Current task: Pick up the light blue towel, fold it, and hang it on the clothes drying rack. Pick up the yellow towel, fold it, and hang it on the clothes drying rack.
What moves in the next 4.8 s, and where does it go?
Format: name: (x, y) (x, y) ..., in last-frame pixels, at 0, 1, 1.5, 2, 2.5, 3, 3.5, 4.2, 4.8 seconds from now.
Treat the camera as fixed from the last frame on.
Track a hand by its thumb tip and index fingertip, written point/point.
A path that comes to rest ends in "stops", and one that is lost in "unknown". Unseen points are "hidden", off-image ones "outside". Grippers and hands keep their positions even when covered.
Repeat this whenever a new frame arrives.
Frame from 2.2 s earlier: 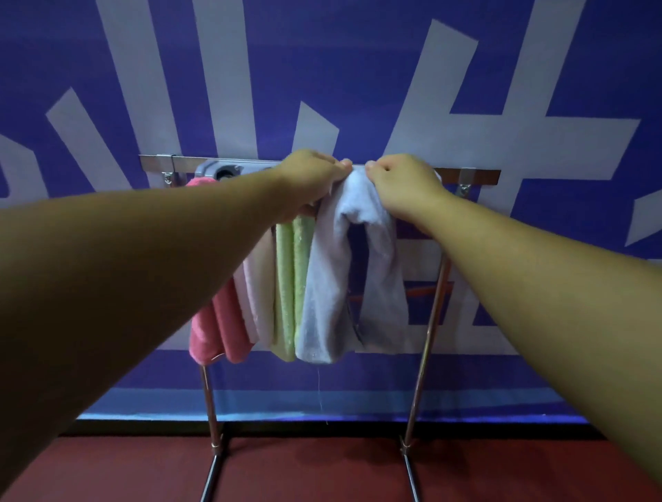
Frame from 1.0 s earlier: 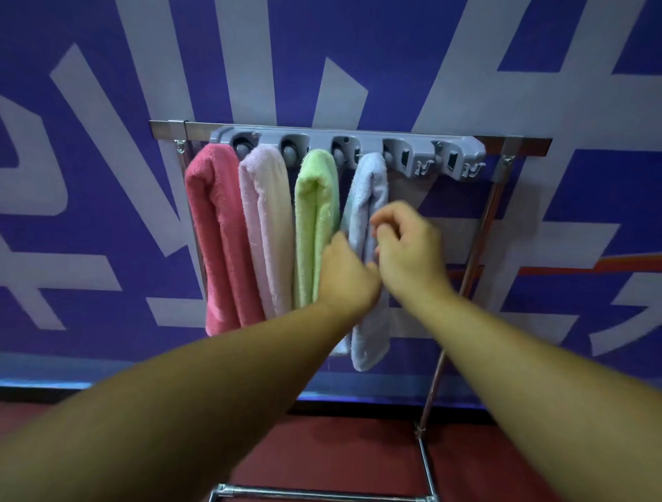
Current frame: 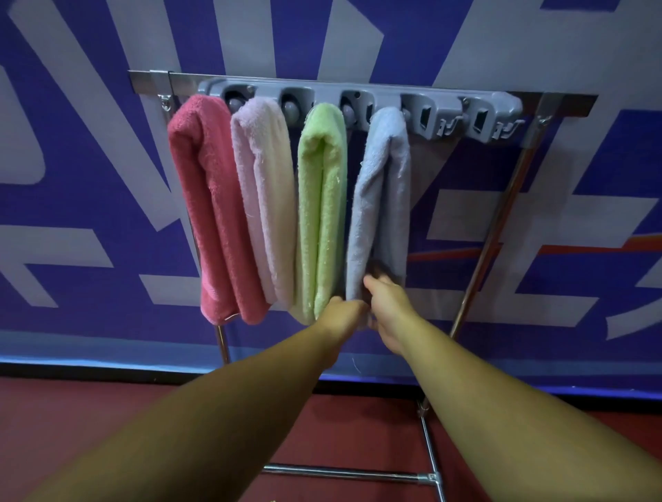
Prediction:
light blue towel: (379, 212) (356, 329) stops
left hand: (366, 311)/(367, 309) outside outside outside outside outside outside outside outside
right hand: (365, 276)/(365, 270) outside outside outside outside outside outside outside outside

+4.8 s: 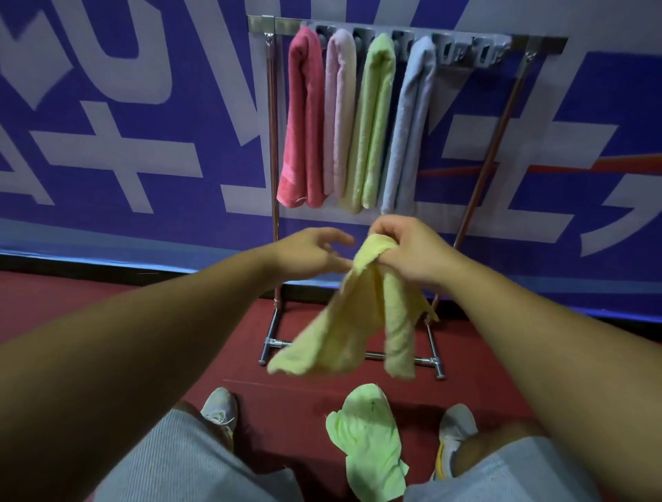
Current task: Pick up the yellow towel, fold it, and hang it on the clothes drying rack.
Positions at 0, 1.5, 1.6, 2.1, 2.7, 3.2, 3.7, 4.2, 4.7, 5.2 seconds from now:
yellow towel: (357, 311) (357, 323) (356, 324) (353, 332) (347, 343) (334, 345) (350, 335) (333, 342) (341, 337) (356, 291)
left hand: (349, 267)/(355, 252) (355, 246)/(353, 253) (341, 225)/(344, 234) (299, 245)/(297, 232) (326, 268)/(326, 248) (330, 259)/(333, 250) (350, 274)/(354, 257) (335, 262)/(344, 262) (306, 259)/(311, 258) (298, 190)/(304, 186)
right hand: (367, 252)/(368, 249) (378, 249)/(365, 242) (390, 254)/(374, 230) (403, 237)/(412, 268) (375, 250)/(369, 249) (351, 263)/(348, 245) (354, 245)/(348, 244) (353, 310)/(372, 316) (392, 271)/(391, 269) (419, 194)/(413, 178)

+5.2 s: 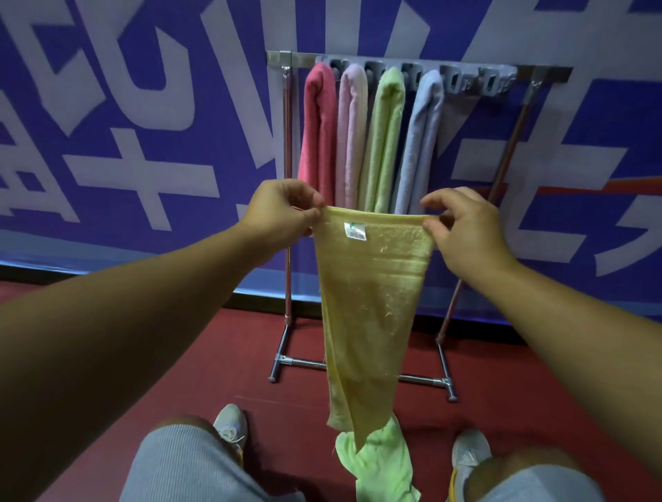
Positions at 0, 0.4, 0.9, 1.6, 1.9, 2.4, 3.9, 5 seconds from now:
yellow towel: (367, 311) (356, 317) (359, 332) (373, 325) (367, 322) (379, 309) (350, 298) (478, 207)
left hand: (313, 217)/(319, 214) (314, 203)/(336, 203) (342, 205)/(357, 197) (385, 195)/(387, 196) (376, 209)/(380, 204) (364, 185)/(382, 184) (394, 212)/(408, 232) (501, 96)/(510, 105)
right hand: (428, 221)/(423, 206) (448, 220)/(415, 222) (400, 229)/(390, 229) (385, 200)/(398, 201) (387, 211)/(397, 213) (411, 199)/(409, 170) (406, 200)/(387, 203) (514, 84)/(510, 94)

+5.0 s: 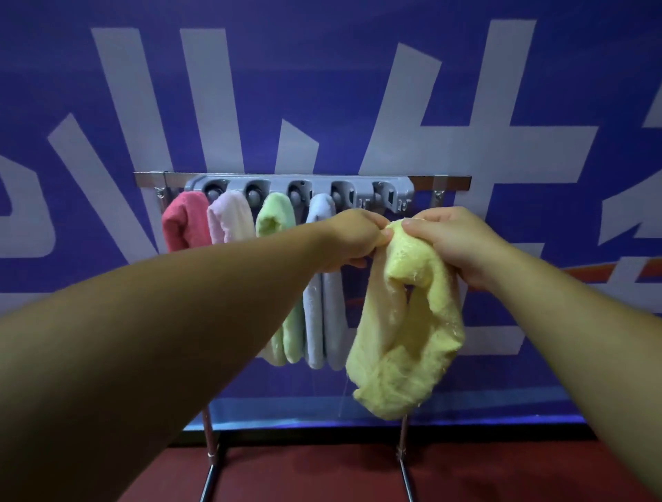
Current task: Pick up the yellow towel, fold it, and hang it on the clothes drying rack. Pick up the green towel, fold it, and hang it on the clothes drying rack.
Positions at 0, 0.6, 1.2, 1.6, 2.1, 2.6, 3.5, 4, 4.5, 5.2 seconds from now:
yellow towel: (405, 321) (371, 257) (381, 278) (368, 283) stops
left hand: (391, 232)/(402, 244) (344, 185)/(350, 193) (356, 197)/(372, 195) (338, 246)/(357, 226) (287, 496)/(299, 465) outside outside outside (244, 471)/(248, 485) (219, 443)/(226, 446)
right hand: (399, 225)/(397, 235) (373, 175)/(376, 192) (375, 194)/(381, 199) (380, 236)/(380, 232) (327, 496)/(321, 486) outside outside (284, 496)/(283, 477) outside outside

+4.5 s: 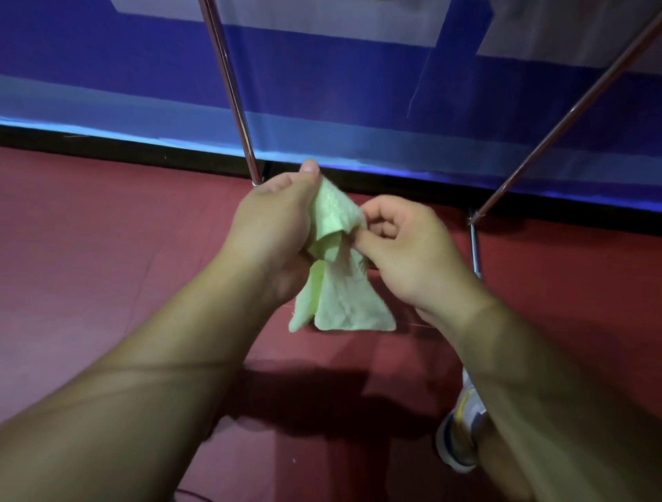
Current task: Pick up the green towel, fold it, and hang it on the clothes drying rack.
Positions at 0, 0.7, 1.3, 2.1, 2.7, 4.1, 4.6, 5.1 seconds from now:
bright green towel: (336, 264) (322, 227) (322, 228) (351, 215) (360, 252) hidden hidden hidden
left hand: (320, 170)/(328, 191) (269, 121)/(283, 126) (262, 154)/(261, 148) (350, 221)/(349, 200) (330, 227)/(334, 228) unknown
right hand: (348, 234)/(348, 233) (334, 254)/(343, 237) (352, 210)/(358, 191) (344, 209)/(360, 200) (376, 258)/(379, 253) unknown

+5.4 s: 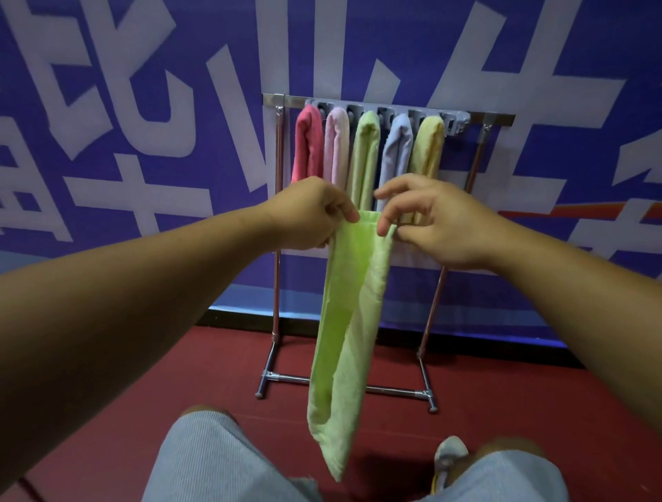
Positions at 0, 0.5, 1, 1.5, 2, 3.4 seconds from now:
bright green towel: (349, 336) (373, 344) (367, 339) (377, 309) (389, 300) (441, 191)
left hand: (337, 215)/(354, 219) (373, 206)/(386, 210) (381, 199)/(382, 202) (389, 174)/(387, 150) (350, 367)/(357, 373) (463, 131)/(465, 150)
right hand: (391, 234)/(375, 236) (377, 212)/(403, 191) (389, 222)/(400, 206) (388, 181)/(390, 181) (413, 145)/(420, 148) (481, 145)/(480, 161)

